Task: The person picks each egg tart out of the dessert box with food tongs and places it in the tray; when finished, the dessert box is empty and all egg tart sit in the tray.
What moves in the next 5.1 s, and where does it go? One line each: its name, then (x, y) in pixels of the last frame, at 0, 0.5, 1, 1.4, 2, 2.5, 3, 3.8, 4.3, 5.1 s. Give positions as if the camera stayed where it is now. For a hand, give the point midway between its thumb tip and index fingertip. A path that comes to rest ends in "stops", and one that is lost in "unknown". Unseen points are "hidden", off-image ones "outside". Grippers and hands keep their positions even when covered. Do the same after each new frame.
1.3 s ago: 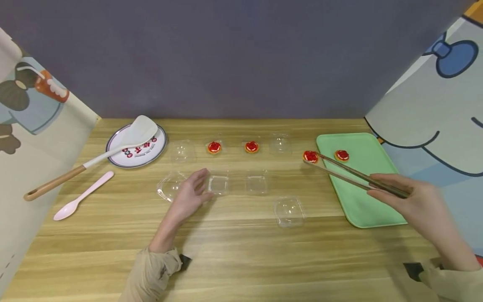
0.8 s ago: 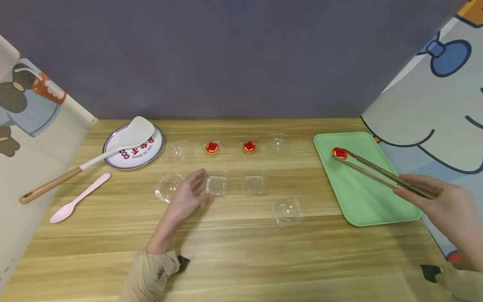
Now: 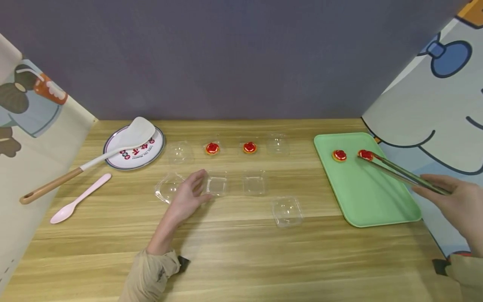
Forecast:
metal food tongs: (405, 174) (401, 172) (402, 172) (404, 169) (367, 156) (312, 152) (270, 149) (240, 148) stops
left hand: (208, 184) (209, 184) (209, 184) (210, 182) (207, 165) (205, 151) (206, 148) stops
right hand: (428, 183) (423, 181) (425, 179) (423, 175) (382, 162) (328, 157) (283, 151) (253, 150) stops

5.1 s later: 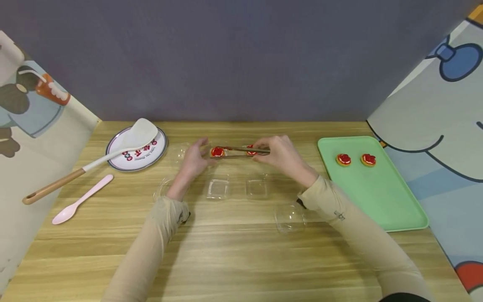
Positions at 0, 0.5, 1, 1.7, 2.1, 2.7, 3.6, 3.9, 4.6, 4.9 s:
metal food tongs: (243, 152) (244, 150) (249, 150) (263, 152) (276, 155) (295, 160) (336, 179) (350, 186) (384, 204) (394, 207)
red-topped egg tart: (217, 152) (217, 149) (219, 147) (231, 148) (243, 149) (260, 151) (296, 163) (309, 168) (341, 180) (354, 184)
right hand: (254, 154) (256, 152) (261, 152) (277, 155) (290, 160) (311, 166) (351, 186) (366, 195) (402, 217) (416, 221)

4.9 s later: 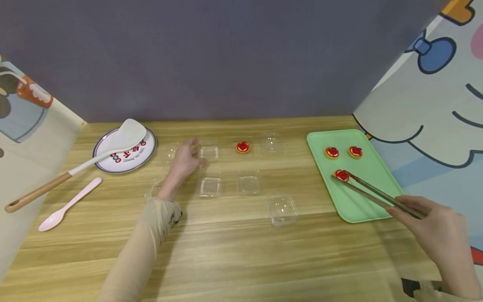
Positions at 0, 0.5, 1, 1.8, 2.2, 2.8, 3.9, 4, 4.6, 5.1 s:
metal food tongs: (380, 196) (384, 200) (383, 201) (362, 184) (321, 165) (279, 151) (271, 149) (271, 150) (271, 150) (280, 149)
right hand: (400, 208) (404, 211) (403, 213) (379, 195) (337, 174) (293, 154) (284, 151) (283, 152) (283, 152) (291, 152)

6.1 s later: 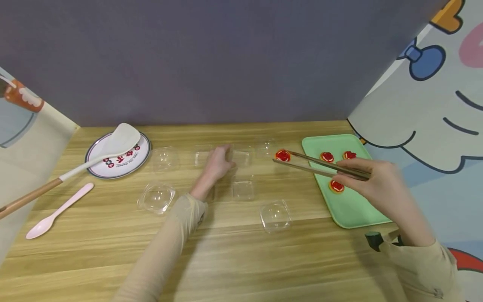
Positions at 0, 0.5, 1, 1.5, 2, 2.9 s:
metal food tongs: (323, 166) (362, 182) (392, 195) (399, 200) (401, 201) (345, 195)
red-topped egg tart: (283, 156) (318, 163) (348, 172) (359, 179) stops
right hand: (340, 174) (378, 189) (411, 203) (419, 210) (424, 212) (361, 204)

